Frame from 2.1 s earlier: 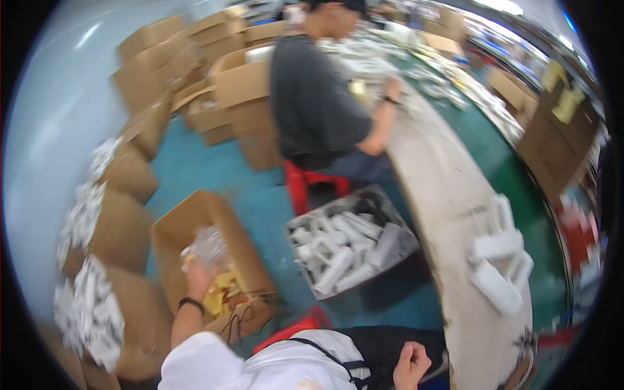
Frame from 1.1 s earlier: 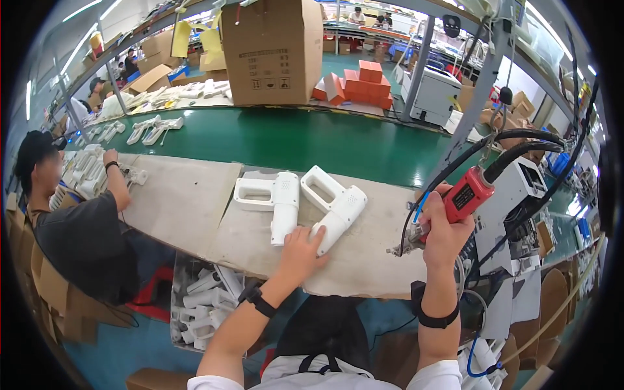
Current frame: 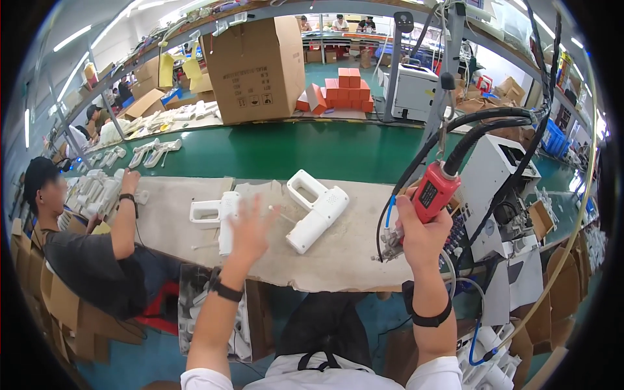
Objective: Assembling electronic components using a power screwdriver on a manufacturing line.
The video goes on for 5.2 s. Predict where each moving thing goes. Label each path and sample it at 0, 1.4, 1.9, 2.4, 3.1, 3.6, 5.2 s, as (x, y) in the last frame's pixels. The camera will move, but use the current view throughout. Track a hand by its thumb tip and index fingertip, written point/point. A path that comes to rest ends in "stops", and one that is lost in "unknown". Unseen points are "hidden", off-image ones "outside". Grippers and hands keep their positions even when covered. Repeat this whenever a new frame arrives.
red power screwdriver: (431, 195) (389, 178) (415, 183) (414, 178) (360, 164) (389, 172) (334, 157)
white plastic gun-shaped housing: (317, 214) (311, 246) (313, 243) (316, 242) (338, 243) (343, 237) (348, 239)
left hand: (264, 233)/(273, 211) (358, 253)/(344, 247) (355, 252)/(344, 233) (318, 262)/(309, 232) (341, 263)/(325, 232) (344, 255)/(333, 226) (341, 254)/(319, 232)
right hand: (403, 197)/(410, 194) (363, 173)/(366, 178) (378, 178)/(383, 183) (376, 172)/(378, 175) (333, 162)/(337, 169) (352, 170)/(356, 176) (309, 157)/(314, 165)

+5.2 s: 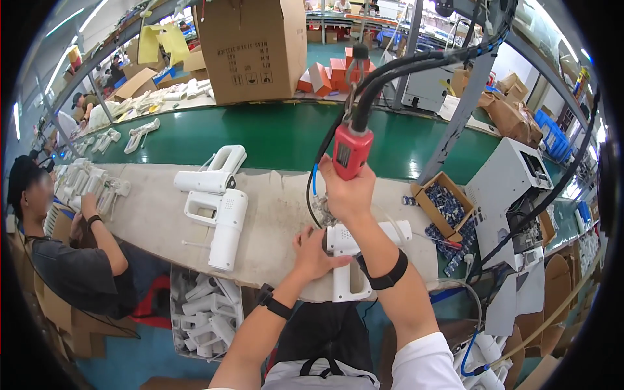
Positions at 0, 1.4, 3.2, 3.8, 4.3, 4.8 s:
red power screwdriver: (350, 154) (370, 185) (364, 206) (436, 207) stops
white plastic gun-shaped housing: (356, 241) (361, 241) (346, 221) (374, 332) outside outside
white plastic gun-shaped housing: (226, 224) (226, 224) (226, 224) (226, 224) (221, 218) (264, 241)
left hand: (349, 259)/(324, 233) (354, 263)/(331, 226) (329, 237)/(319, 213) (258, 325)/(250, 281) (229, 250)/(208, 229) (260, 291)/(260, 253)
right hand: (324, 155)/(329, 164) (339, 183)/(343, 194) (336, 202)/(340, 206) (353, 325)/(378, 290) outside outside/(430, 385)

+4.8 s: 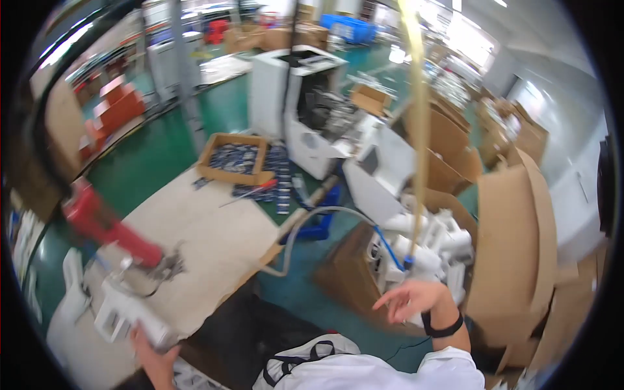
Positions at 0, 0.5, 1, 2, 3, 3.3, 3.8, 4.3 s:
red power screwdriver: (109, 229) (100, 179) (91, 193) (108, 214) (83, 216) (71, 199) (88, 230) (60, 211)
white plastic gun-shaped housing: (132, 312) (147, 298) (159, 297) (157, 294) (174, 274) (171, 270) (173, 265) (186, 255)
left hand: (171, 350)/(139, 323) (181, 300)/(161, 276) (192, 279)/(172, 272) (194, 273)/(174, 262) (189, 293)/(161, 279) (186, 281)/(155, 265) (189, 279)/(160, 260) (194, 276)/(159, 265)
right hand: (395, 319)/(375, 308) (111, 204)/(119, 169) (104, 198)/(111, 203) (116, 220)/(124, 226) (91, 224)/(102, 229) (88, 209)/(95, 213) (101, 233)/(112, 237) (75, 215)/(85, 218)

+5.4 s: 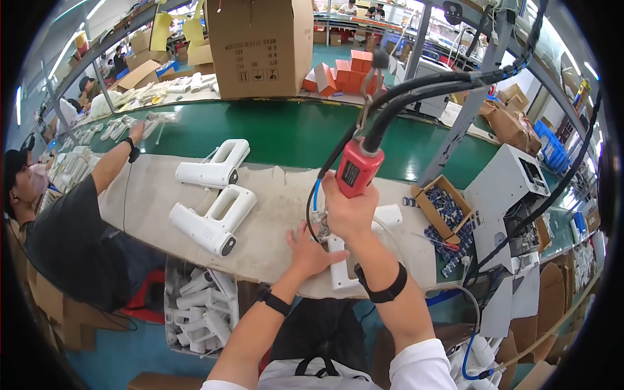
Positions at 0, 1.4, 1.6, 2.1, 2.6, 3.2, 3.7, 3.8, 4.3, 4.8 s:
red power screwdriver: (357, 171) (450, 188) (428, 186) (415, 184) (357, 193) (425, 203) stops
white plastic gun-shaped housing: (351, 232) (349, 208) (348, 207) (334, 205) (349, 205) (391, 342) outside outside (508, 374) hidden
white plastic gun-shaped housing: (206, 226) (206, 226) (206, 226) (206, 226) (206, 226) (206, 226) (216, 222) (218, 221) (228, 217) (227, 259)
left hand: (346, 255)/(321, 222) (338, 237)/(313, 204) (339, 237)/(314, 206) (330, 232)/(314, 203) (328, 232)/(316, 202) (267, 334)/(257, 276) unknown
right hand: (328, 169)/(330, 182) (409, 184)/(411, 188) (387, 185)/(389, 193) (369, 185)/(369, 194) (330, 195)/(335, 189) (364, 358)/(355, 327) outside outside outside (399, 235)/(447, 196)

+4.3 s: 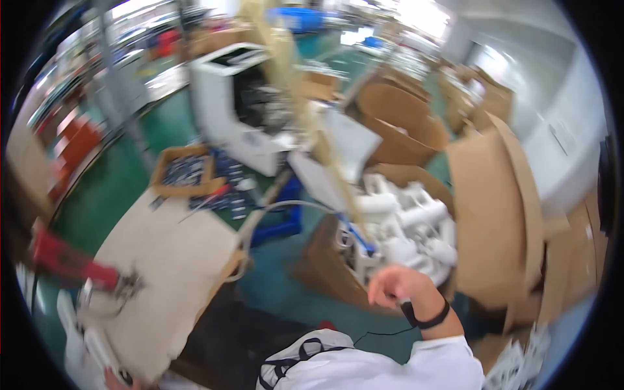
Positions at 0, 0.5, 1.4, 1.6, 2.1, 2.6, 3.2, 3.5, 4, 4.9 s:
red power screwdriver: (73, 263) (73, 263) (70, 207) (68, 212) (72, 235) (74, 229) (46, 227) (54, 226) (50, 215) (40, 241)
white plastic gun-shaped housing: (102, 353) (129, 381) (129, 323) (130, 324) (130, 325) (131, 323) (139, 304) (139, 300) (139, 291) (144, 284)
left hand: (132, 376)/(107, 364) (132, 371)/(109, 375) (166, 291)/(144, 287) (166, 290)/(146, 285) (164, 291)/(148, 285) (169, 289)/(145, 283) (167, 311)/(142, 298) (168, 305)/(140, 289) (166, 292)/(139, 281) (165, 298)/(137, 293)
right hand: (400, 292)/(372, 298) (108, 281)/(101, 209) (71, 220)/(77, 219) (67, 225)/(74, 227) (70, 244)/(76, 244) (74, 244)/(81, 248) (50, 242)/(55, 243) (56, 245)/(62, 245) (54, 240)/(59, 242) (43, 253)/(49, 257)

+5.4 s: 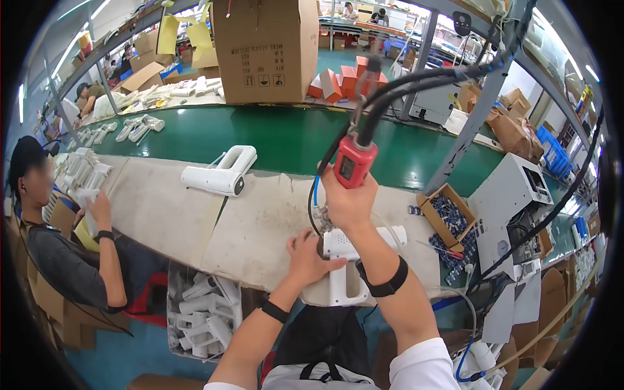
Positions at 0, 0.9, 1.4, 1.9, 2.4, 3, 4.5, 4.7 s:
red power screwdriver: (352, 165) (406, 169) (363, 182) (459, 183) (423, 178) (412, 190) (436, 163) (436, 163)
white plastic gun-shaped housing: (355, 245) (354, 239) (356, 243) (345, 207) (344, 209) (344, 211) (320, 312) (323, 330)
left hand: (344, 262)/(321, 239) (347, 263)/(318, 228) (349, 270)/(323, 231) (341, 241)/(315, 208) (339, 242)/(315, 209) (340, 241)/(317, 209) (273, 344)/(270, 293) (273, 356)/(269, 306)
right hand: (328, 161)/(333, 164) (354, 181)/(352, 184) (341, 185)/(344, 191) (428, 184)/(424, 189) (401, 182)/(397, 189) (386, 190)/(385, 199) (366, 324)/(365, 296) (364, 362)/(352, 325)

